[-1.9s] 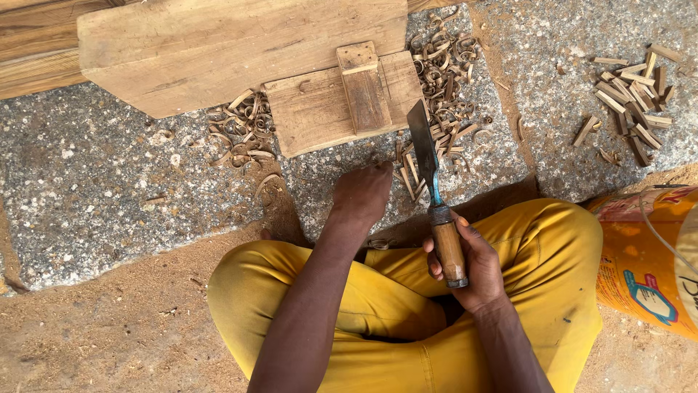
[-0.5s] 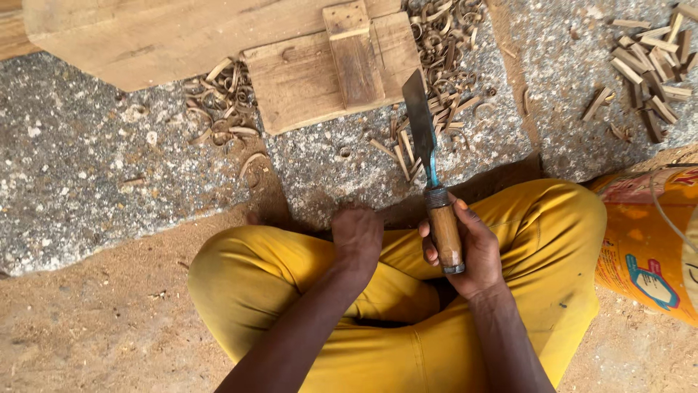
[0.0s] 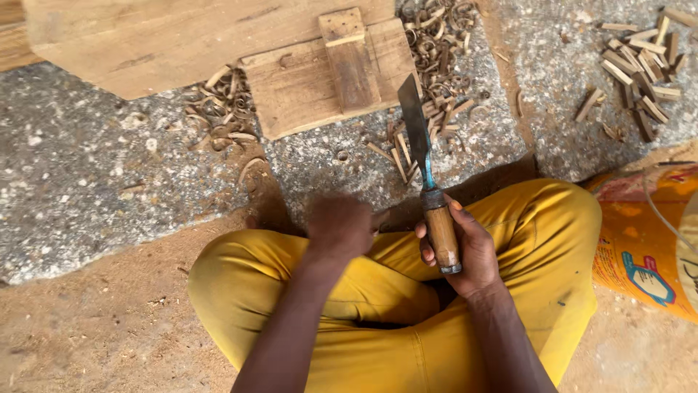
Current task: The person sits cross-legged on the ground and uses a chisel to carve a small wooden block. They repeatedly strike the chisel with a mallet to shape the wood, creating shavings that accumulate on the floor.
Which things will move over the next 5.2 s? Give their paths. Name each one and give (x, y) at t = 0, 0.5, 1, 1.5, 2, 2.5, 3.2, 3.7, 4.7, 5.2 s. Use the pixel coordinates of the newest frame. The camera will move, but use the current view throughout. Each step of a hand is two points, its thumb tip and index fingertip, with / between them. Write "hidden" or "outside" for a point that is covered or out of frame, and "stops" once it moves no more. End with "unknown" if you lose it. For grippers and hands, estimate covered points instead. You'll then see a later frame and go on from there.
wide chisel with wooden handle: (429, 178) (428, 176) (538, 163) (565, 179) (441, 213) (378, 191) (305, 163) (317, 157) (383, 171) (376, 159)
small wooden stick: (589, 105) (589, 105) (589, 105) (589, 105) (589, 105) (589, 105) (589, 105) (592, 100) (420, 169) (413, 146)
left hand: (376, 227)/(349, 238) (363, 174)/(362, 161) (382, 183)/(380, 174) (408, 174)/(407, 165) (433, 185)/(433, 193) (371, 149)/(382, 154) (268, 129)/(249, 104) (296, 126)/(302, 109) (414, 160)/(422, 145) (411, 159)/(411, 140)
right hand: (459, 204)/(433, 199) (457, 203)/(432, 199) (543, 218)/(525, 201) (554, 229)/(545, 210) (435, 252)/(419, 242) (384, 272)/(370, 264) (613, 142)/(607, 136) (583, 113)/(587, 114) (430, 181)/(411, 170) (401, 215)/(391, 204)

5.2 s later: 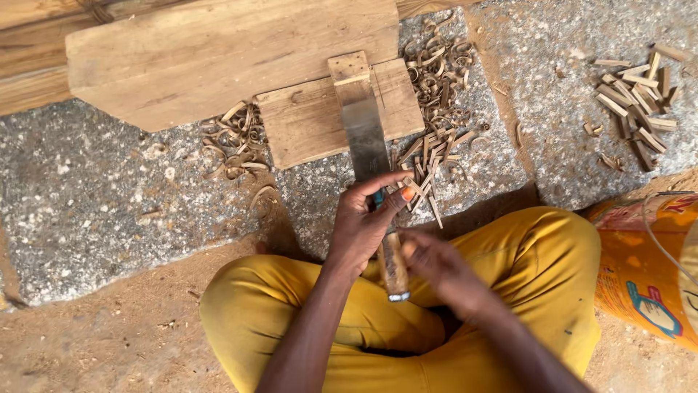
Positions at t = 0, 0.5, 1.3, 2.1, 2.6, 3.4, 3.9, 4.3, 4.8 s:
wide chisel with wooden handle: (377, 198) (431, 187) (424, 185) (423, 183) (423, 182) (417, 195) (421, 191) (422, 193) (429, 190)
small wooden stick: (412, 186) (390, 178) (356, 94) (353, 93) (349, 95) (347, 97) (346, 102) (347, 109) (347, 118)
left hand: (410, 198)/(411, 179) (381, 186)/(387, 166) (349, 124)/(353, 109) (345, 130)/(352, 109) (343, 134)/(349, 111) (339, 140)/(346, 112) (332, 134)/(338, 106) (329, 131)/(346, 108) (346, 109)/(337, 95)
right hand: (404, 250)/(394, 237) (424, 236)/(421, 224) (420, 230)/(418, 224) (420, 225)/(418, 223) (427, 221)/(422, 220) (432, 245)/(446, 211) (431, 241)/(448, 205) stops

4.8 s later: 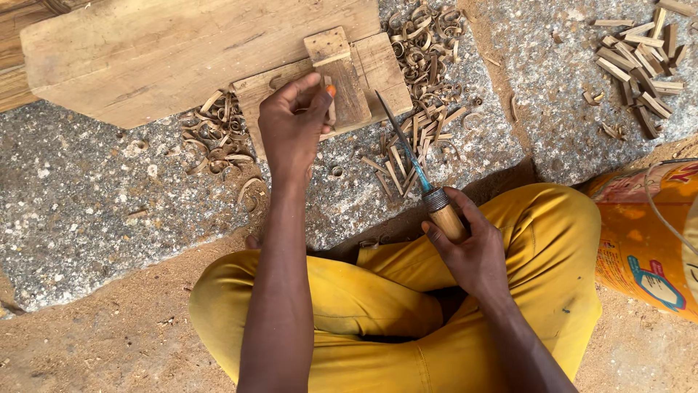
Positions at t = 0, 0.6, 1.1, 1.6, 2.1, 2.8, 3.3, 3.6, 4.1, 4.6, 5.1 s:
wide chisel with wooden handle: (421, 175) (419, 170) (417, 172) (414, 177) (413, 176) (400, 184) (379, 188) (387, 188) stops
small wooden stick: (329, 100) (330, 82) (324, 77) (328, 75) (332, 74) (331, 70) (332, 72) (334, 72) (326, 79) (318, 87) (321, 86)
left hand: (329, 92)/(320, 77) (340, 78)/(335, 77) (339, 107)/(330, 79) (339, 108)/(335, 80) (339, 112)/(336, 87) (321, 113)/(339, 84) (327, 116)/(336, 84) (323, 108)/(346, 85) (325, 92)/(332, 81) (318, 94)/(309, 68) (322, 96)/(314, 78)
right hand: (426, 228)/(446, 191) (425, 226)/(445, 190) (423, 225)/(441, 192) (425, 225)/(442, 196) (427, 223)/(440, 194) (413, 238)/(429, 196) (387, 243)/(393, 197) (393, 243)/(401, 199) stops

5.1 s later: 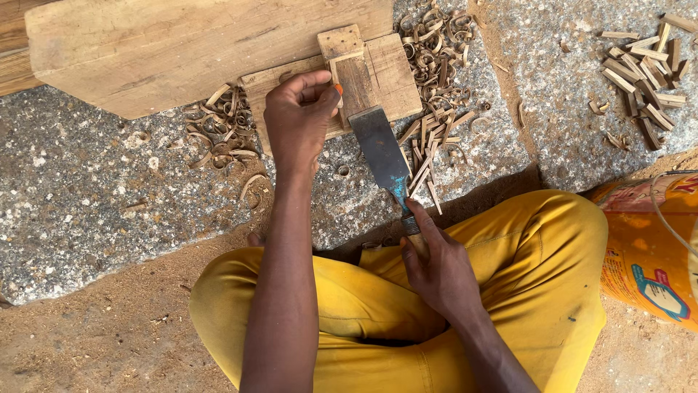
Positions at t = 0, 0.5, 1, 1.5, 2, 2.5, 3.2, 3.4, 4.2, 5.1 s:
small wooden stick: (336, 83) (339, 93) (338, 94) (334, 79) (338, 79) (343, 76) (346, 78) (344, 78) (347, 76) (350, 73)
left hand: (337, 93)/(329, 74) (332, 81)/(335, 73) (336, 108)/(345, 85) (343, 109)/(342, 88) (343, 110)/(341, 99) (346, 109)/(346, 98) (349, 109)/(347, 98) (349, 111)/(349, 97) (335, 110)/(350, 94) (351, 107)/(367, 88)

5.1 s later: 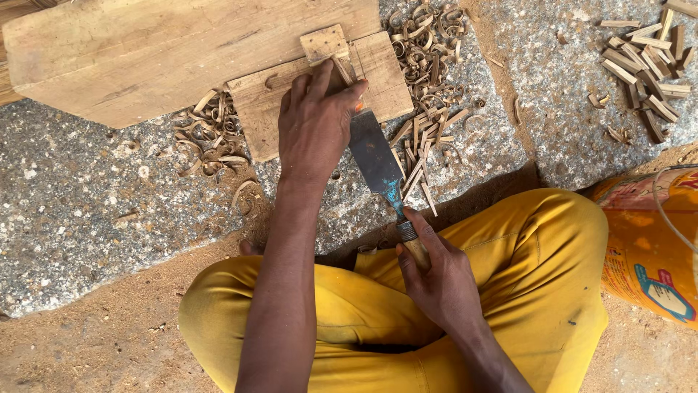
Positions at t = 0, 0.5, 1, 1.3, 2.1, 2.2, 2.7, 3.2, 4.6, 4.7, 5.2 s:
wide chisel with wooden handle: (393, 193) (393, 192) (393, 194) (395, 192) (394, 194) (389, 192) (380, 191) (379, 190) (387, 176) (385, 184) (386, 190)
left hand: (345, 109)/(361, 89) (335, 110)/(346, 88) (332, 113)/(343, 93) (329, 121)/(340, 90) (325, 124)/(340, 97) (325, 127)/(338, 95) (330, 122)/(340, 90) (330, 121)/(339, 93) (328, 114)/(336, 90) (325, 108)/(335, 86) (329, 112)/(336, 86)
right hand: (400, 252)/(406, 207) (401, 252)/(408, 208) (398, 253)/(405, 209) (400, 252)/(407, 207) (397, 251)/(405, 208) (394, 253)/(403, 208) (389, 253)/(395, 204) (389, 251)/(396, 203) (399, 225)/(406, 193) (401, 229)/(405, 194) (394, 239)/(402, 202)

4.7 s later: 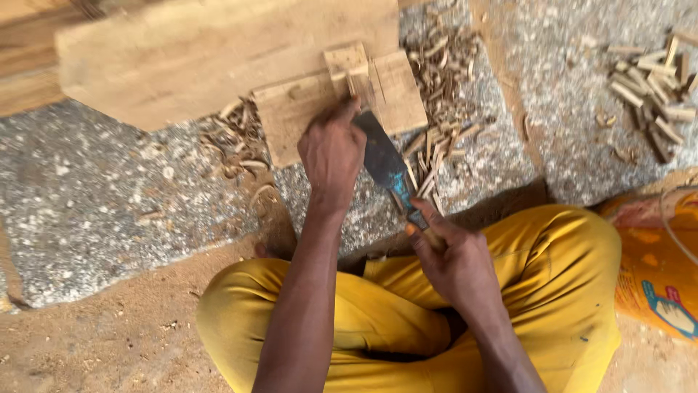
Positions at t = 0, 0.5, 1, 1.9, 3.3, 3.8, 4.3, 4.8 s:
wide chisel with wooden handle: (399, 188) (400, 194) (396, 187) (397, 187) (385, 183) (377, 156) (376, 152) (366, 145)
small wooden stick: (352, 90) (353, 82) (352, 83) (352, 85) (355, 88) (360, 66) hidden hidden
left hand: (341, 116)/(352, 96) (345, 121)/(353, 96) (345, 121)/(352, 97) (346, 121)/(353, 96) (359, 133)/(368, 98) (439, 144)/(462, 146) (362, 138)/(372, 102) (353, 158)/(319, 83)
right hand: (414, 231)/(418, 198) (407, 240)/(415, 205) (405, 234)/(412, 202) (405, 234)/(412, 201) (394, 234)/(398, 202) (383, 209)/(387, 192) (377, 195)/(381, 162) (370, 205)/(382, 160)

